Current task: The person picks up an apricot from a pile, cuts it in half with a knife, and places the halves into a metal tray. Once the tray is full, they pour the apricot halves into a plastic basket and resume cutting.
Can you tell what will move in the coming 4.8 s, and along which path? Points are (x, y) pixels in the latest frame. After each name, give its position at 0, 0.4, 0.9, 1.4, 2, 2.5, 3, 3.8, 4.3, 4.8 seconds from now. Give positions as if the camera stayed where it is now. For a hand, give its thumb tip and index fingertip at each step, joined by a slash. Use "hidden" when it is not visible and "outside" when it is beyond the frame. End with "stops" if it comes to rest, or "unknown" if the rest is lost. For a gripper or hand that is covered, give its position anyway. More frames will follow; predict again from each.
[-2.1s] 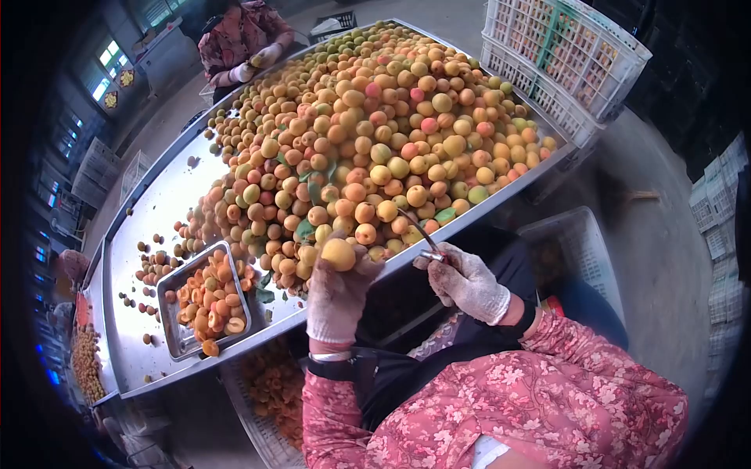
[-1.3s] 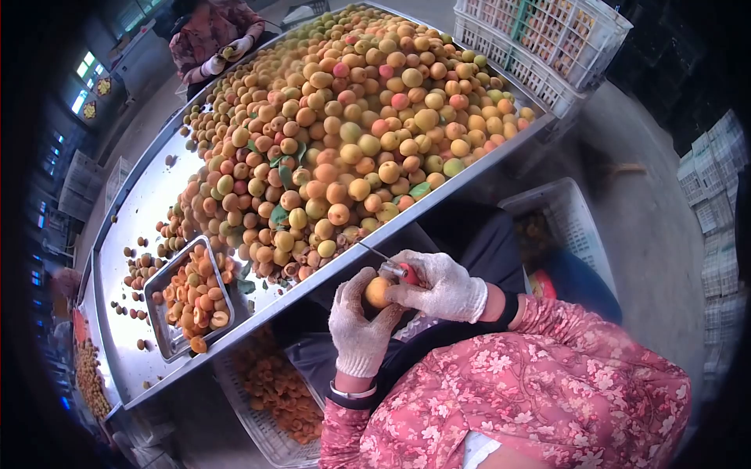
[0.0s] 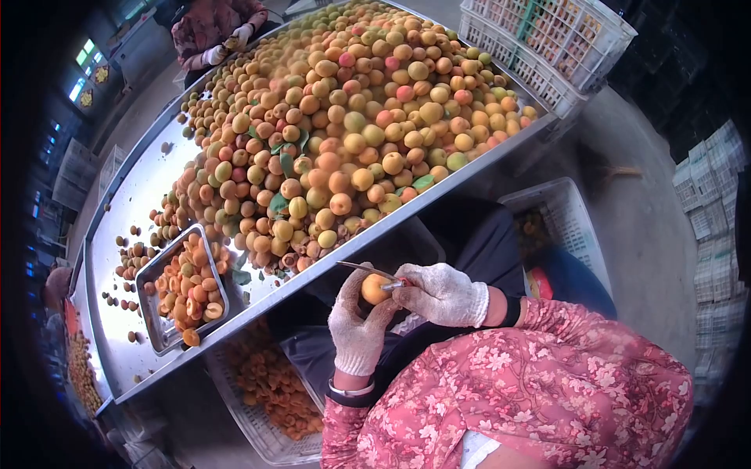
yellow-orange apricot: (375, 288) (376, 293) (375, 298) (376, 301) (382, 289) (372, 285) (371, 283) (364, 276) (361, 271) (368, 272)
red-handled curved knife: (392, 280) (393, 283) (389, 285) (385, 289) (405, 272) (405, 296) (402, 292) (386, 288) (388, 287) (393, 286)
left hand: (396, 298)/(370, 272) (393, 304)/(369, 277) (388, 308)/(365, 282) (388, 309)/(367, 285) (398, 301)/(375, 268) (389, 297)/(362, 263) (387, 291)/(361, 265) (350, 278)/(360, 260) (334, 270)/(372, 253) (348, 268)/(362, 249)
right hand: (395, 295)/(398, 291) (392, 295)/(401, 291) (384, 299)/(396, 295) (381, 302)/(394, 293) (409, 274)/(412, 305) (404, 314)/(417, 304) (401, 310)/(406, 295) (380, 305)/(382, 282) (381, 303)/(379, 277) (385, 303)/(381, 272)

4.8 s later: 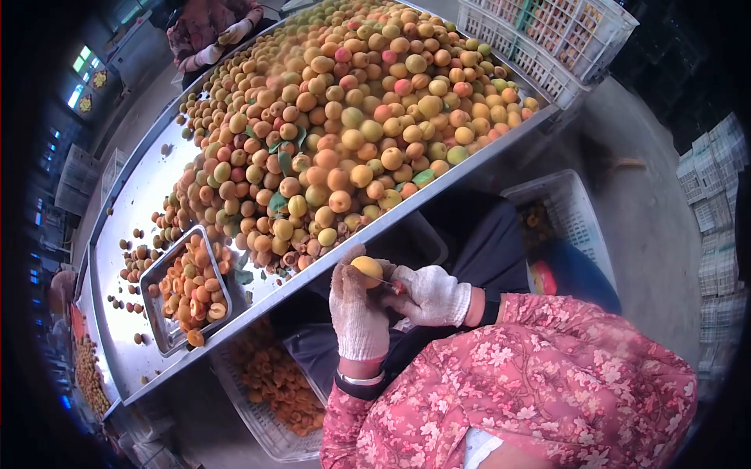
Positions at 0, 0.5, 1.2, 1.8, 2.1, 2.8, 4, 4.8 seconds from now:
left hand: (345, 269)/(360, 249) (353, 278)/(367, 253) (340, 278)/(352, 249) (346, 275)/(367, 251) (346, 273)/(357, 249) (325, 269)/(368, 248) (335, 269)/(367, 251) (356, 274)/(353, 256)
right hand: (384, 303)/(380, 271) (382, 307)/(385, 282) (382, 307)/(381, 279) (381, 305)/(381, 278) (381, 306)/(388, 288) (379, 300)/(383, 279) (381, 301)/(392, 292) (375, 301)/(385, 293)

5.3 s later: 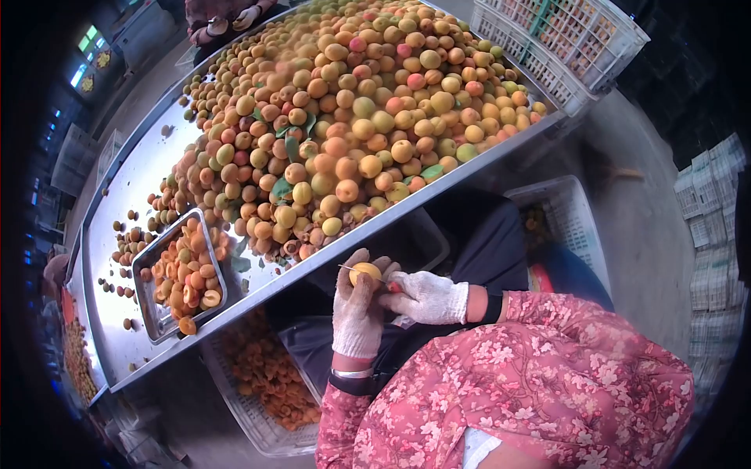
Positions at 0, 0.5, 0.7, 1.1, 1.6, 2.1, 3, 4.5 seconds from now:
yellow-orange apricot: (365, 276) (359, 278) (364, 277) (358, 282) (358, 283) (367, 282) (369, 282) (379, 282)
left hand: (367, 275)/(363, 254) (369, 276)/(359, 255) (376, 277)/(362, 253) (364, 281)/(357, 258) (359, 280)/(354, 258) (376, 279)/(367, 257) (370, 277)/(371, 261) (387, 289)/(375, 258)
right hand: (382, 303)/(392, 297) (380, 301)/(388, 302) (381, 296)/(390, 298) (379, 306)/(387, 300) (375, 312)/(384, 305) (385, 306)/(387, 290) (381, 305)/(391, 314) (397, 307)/(391, 259)

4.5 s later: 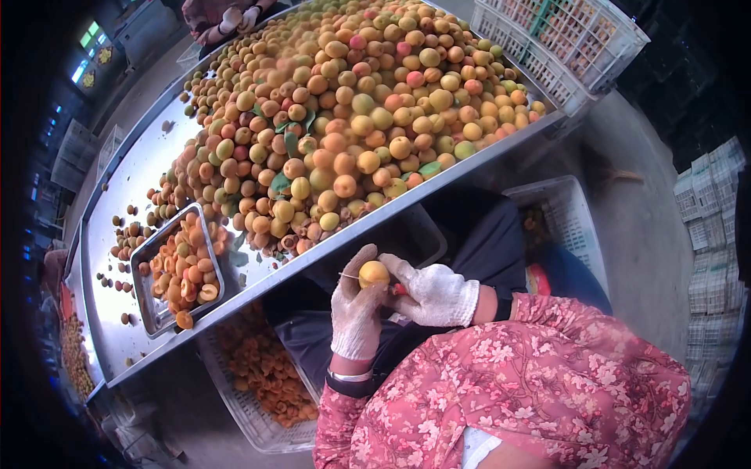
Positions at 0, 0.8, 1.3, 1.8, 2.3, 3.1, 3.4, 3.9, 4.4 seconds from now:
yellow-orange apricot: (374, 276) (368, 277) (366, 267) (358, 271) (384, 278) (384, 279) (382, 282) (389, 276) (391, 267)
red-handled curved knife: (393, 287) (388, 290) (388, 274) (396, 252) (429, 164) (398, 202) (377, 208) (384, 180) (421, 169)
left hand: (382, 283)/(371, 252) (376, 293)/(364, 250) (371, 287)/(362, 256) (354, 269)/(358, 256) (383, 274)/(385, 264) (387, 273)/(388, 264) (388, 274)/(388, 265) (387, 273)/(388, 270) (390, 264)/(391, 260)
right hand: (393, 301)/(387, 253) (385, 308)/(375, 254) (380, 291)/(366, 254) (388, 270)/(378, 258) (403, 176)/(395, 164) (366, 222)/(371, 188) (350, 228)/(352, 202) (357, 194)/(358, 191) (397, 175)/(391, 177)

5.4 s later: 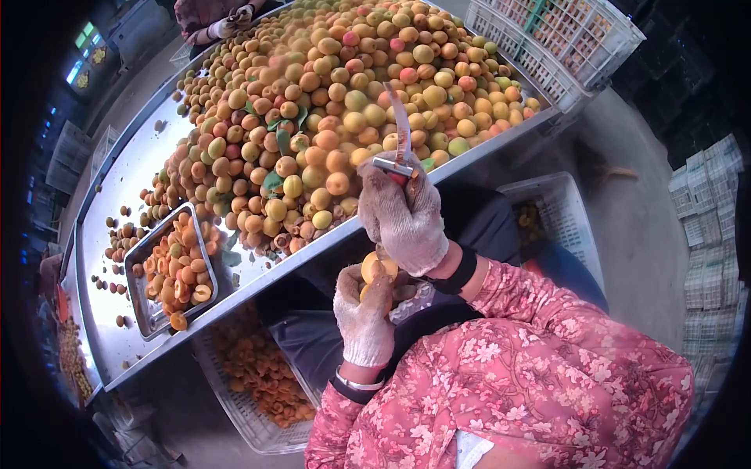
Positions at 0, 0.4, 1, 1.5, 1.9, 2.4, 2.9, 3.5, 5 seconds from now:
yellow-orange apricot: (378, 270) (374, 266) (383, 272) (373, 280) (378, 286) (388, 281) (393, 280) (394, 288) (397, 293)
red-handled curved knife: (399, 168) (392, 182) (405, 154) (415, 175) (423, 178) (435, 173) (442, 190) (430, 180) (432, 185)
left hand: (380, 269)/(378, 267) (381, 266)/(379, 265) (382, 270)/(382, 263) (387, 276)/(366, 254) (392, 289)/(378, 261) (401, 283)/(391, 258) (404, 282)/(396, 261) (402, 288)/(396, 270) (419, 296)/(397, 271)
right hand: (364, 182)/(366, 173) (358, 195)/(362, 175) (379, 164)/(376, 161) (384, 183)/(384, 184) (392, 185)/(392, 200) (410, 174)/(404, 195) (406, 210)/(405, 203) (405, 190)/(394, 207) (415, 184)/(408, 207)

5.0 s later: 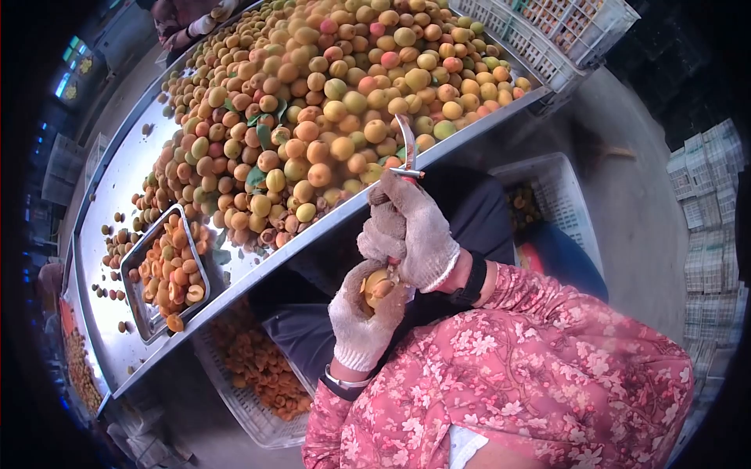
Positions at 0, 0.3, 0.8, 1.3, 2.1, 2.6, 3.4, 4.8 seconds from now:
yellow-orange apricot: (378, 287) (381, 291) (375, 286) (377, 290) (353, 282) (356, 279) (355, 269) hidden
red-handled curved knife: (407, 174) (397, 185) (398, 177) (407, 178) (369, 238) (370, 238) (360, 242) (389, 213)
left hand: (401, 289)/(378, 264) (406, 292)/(381, 268) (396, 292)/(375, 264) (394, 293)/(373, 267) (332, 274)/(350, 258) (329, 260)/(349, 254) (338, 257)/(349, 239) (214, 222)/(218, 212)
right hand: (389, 173)/(382, 199) (383, 180)/(383, 206) (380, 173)/(373, 201) (390, 174)/(376, 203) (354, 257)/(354, 255) (356, 268)/(350, 256) (355, 273)/(351, 245) (383, 228)/(374, 234)

